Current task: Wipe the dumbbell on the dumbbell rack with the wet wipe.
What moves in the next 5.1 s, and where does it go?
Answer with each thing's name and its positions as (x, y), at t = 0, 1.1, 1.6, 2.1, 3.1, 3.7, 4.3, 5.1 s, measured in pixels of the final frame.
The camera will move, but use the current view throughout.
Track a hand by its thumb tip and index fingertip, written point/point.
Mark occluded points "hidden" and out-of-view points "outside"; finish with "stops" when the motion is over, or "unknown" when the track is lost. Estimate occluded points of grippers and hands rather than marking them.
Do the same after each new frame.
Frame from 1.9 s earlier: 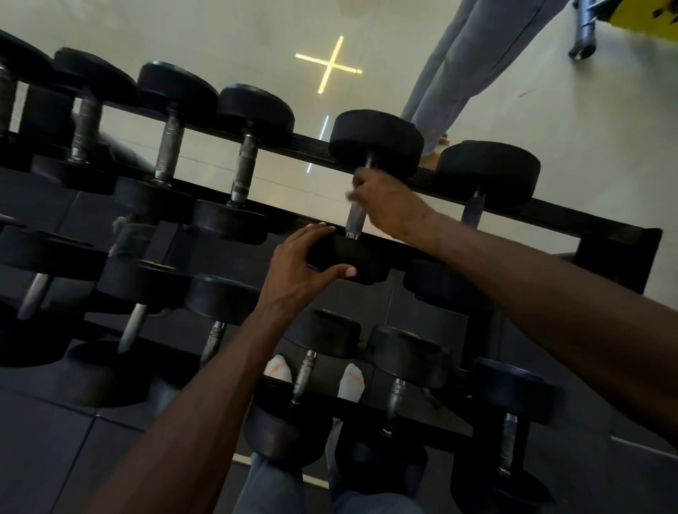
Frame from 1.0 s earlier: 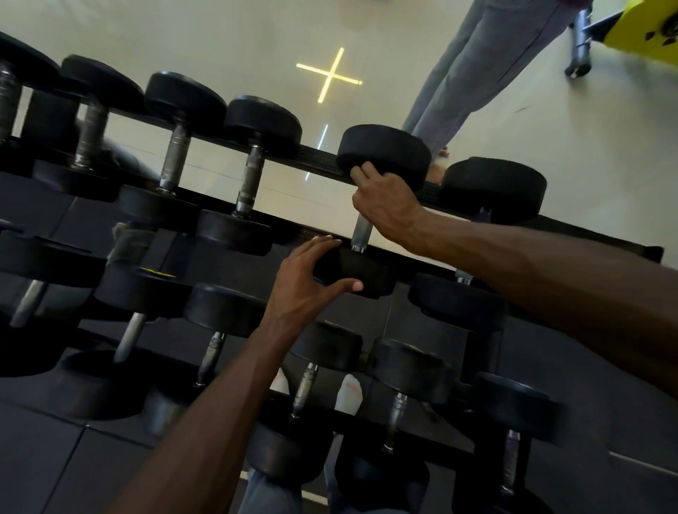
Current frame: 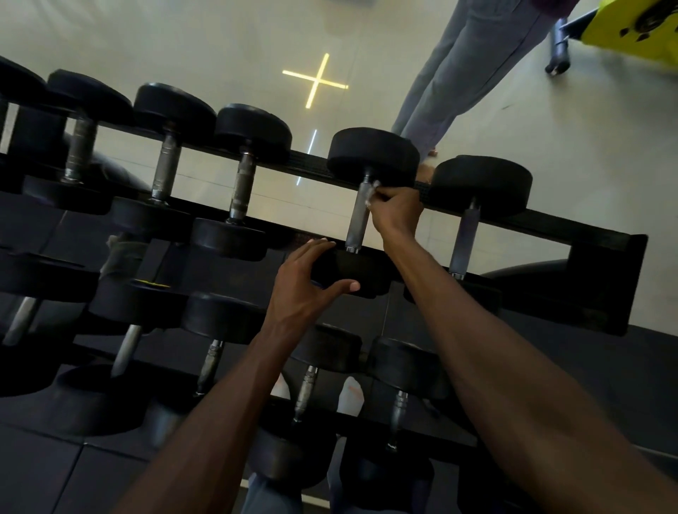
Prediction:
white wet wipe: (372, 192) (366, 227) (375, 190) (366, 202) (348, 223) hidden hidden hidden
right hand: (373, 195)/(370, 193) (370, 229)/(368, 230) (373, 195)/(370, 191) (369, 199)/(366, 192) (360, 224)/(346, 217) (366, 247)/(357, 242) (365, 251)/(357, 248) (343, 242)/(340, 242)

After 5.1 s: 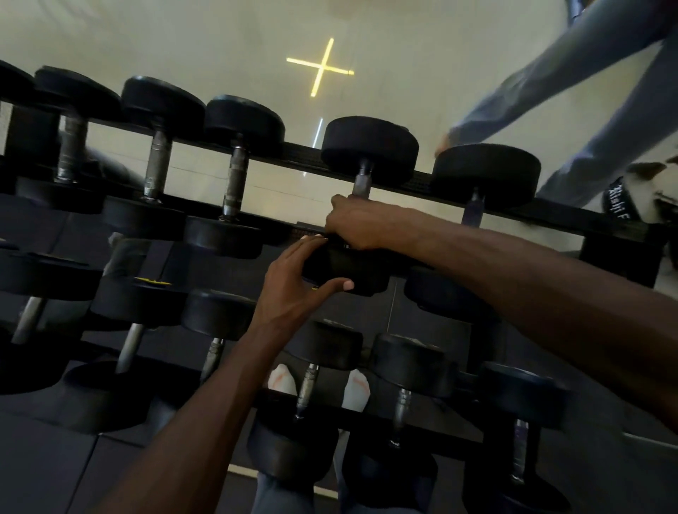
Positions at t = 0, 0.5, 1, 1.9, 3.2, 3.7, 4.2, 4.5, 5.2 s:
white wet wipe: hidden (383, 224) (486, 248) (460, 256) (464, 224) (462, 245) (462, 271) (462, 223) (471, 209)
left hand: (354, 283)/(330, 239) (357, 285)/(333, 240) (474, 315)/(454, 272) (481, 311)/(455, 273) stops
right hand: (338, 238)/(336, 239) (397, 228)/(386, 223) (487, 251)/(496, 238) (467, 260)/(455, 253) (475, 229)/(477, 228) (478, 246)/(470, 246) (467, 285)/(467, 273) (481, 224)/(471, 222) (484, 232)/(479, 229)

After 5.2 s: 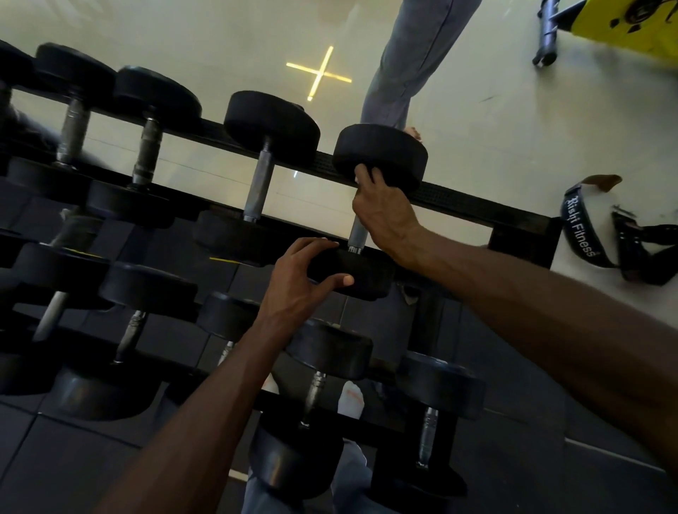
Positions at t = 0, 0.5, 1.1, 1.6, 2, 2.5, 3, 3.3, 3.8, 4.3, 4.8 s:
white wet wipe: (363, 188) (370, 179) (382, 200) (381, 199) (383, 192) (361, 187) (353, 218) (359, 192) (348, 240) hidden hidden
right hand: (380, 213)/(375, 210) (369, 205)/(373, 175) (377, 210)/(378, 198) (377, 199)/(380, 188) (382, 203)/(381, 192) (371, 198)/(359, 188) (366, 230)/(351, 221) (375, 213)/(361, 200) (374, 251)/(358, 250) (372, 252)/(361, 251) (375, 255)/(364, 252)

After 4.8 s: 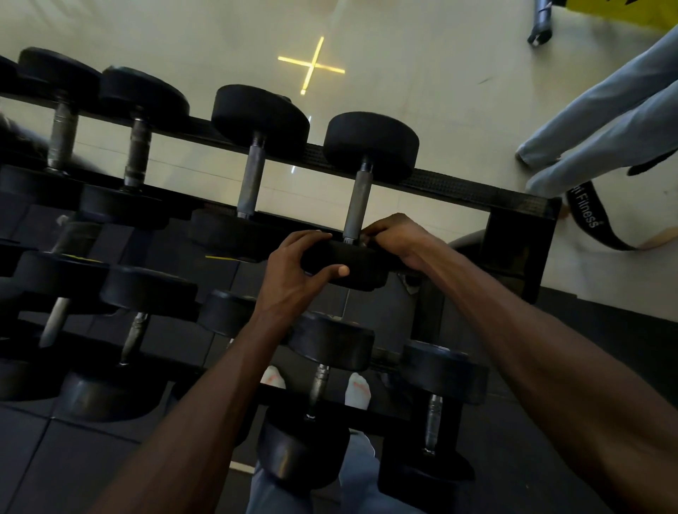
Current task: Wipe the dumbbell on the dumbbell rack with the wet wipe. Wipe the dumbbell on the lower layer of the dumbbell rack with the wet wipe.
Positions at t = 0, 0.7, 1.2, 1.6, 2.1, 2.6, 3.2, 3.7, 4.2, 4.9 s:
white wet wipe: hidden hidden (349, 226) (197, 300) outside outside outside outside outside outside
left hand: (344, 268)/(328, 234) (346, 267)/(327, 234) (313, 264)/(304, 245) (175, 329)/(177, 284) outside outside outside outside outside outside
right hand: (371, 245)/(359, 242) (343, 233)/(335, 235) (361, 229)/(356, 218) (224, 302)/(224, 288) outside outside outside outside outside outside

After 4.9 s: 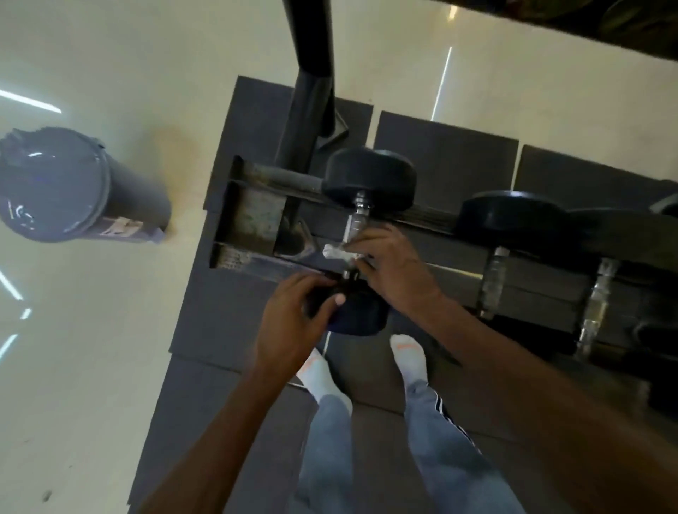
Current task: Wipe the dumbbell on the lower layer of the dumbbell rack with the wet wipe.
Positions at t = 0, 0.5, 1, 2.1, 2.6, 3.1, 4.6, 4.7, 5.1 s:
white wet wipe: (339, 253) (329, 274) (326, 278) (344, 277) (334, 269) (342, 227) (362, 208) (355, 207) (355, 206)
left hand: (338, 296)/(333, 287) (336, 307)/(328, 281) (354, 326)/(328, 279) (352, 330)/(326, 286) stops
right hand: (360, 263)/(345, 251) (346, 290)/(337, 289) (334, 278)/(333, 277) (373, 283)/(352, 283) (349, 265)/(349, 271) (359, 232)/(352, 237) (371, 229)/(362, 222) (366, 232)/(361, 221) (351, 229)/(344, 222)

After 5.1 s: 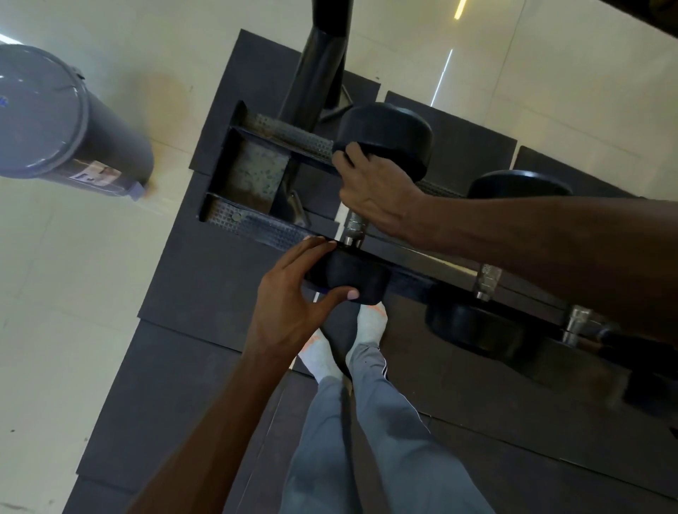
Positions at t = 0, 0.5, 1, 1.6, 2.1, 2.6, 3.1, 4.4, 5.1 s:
white wet wipe: (369, 168) (369, 167) (386, 185) (383, 189) (378, 198) (378, 199) (376, 218) (343, 218) (341, 237)
right hand: (362, 192)/(354, 185) (380, 191)/(376, 179) (378, 191)/(382, 181) (375, 191)/(382, 181) (375, 196)/(371, 176) (374, 207)/(378, 189) (373, 228)/(371, 218) (365, 229)/(347, 220) (362, 256)/(345, 246)

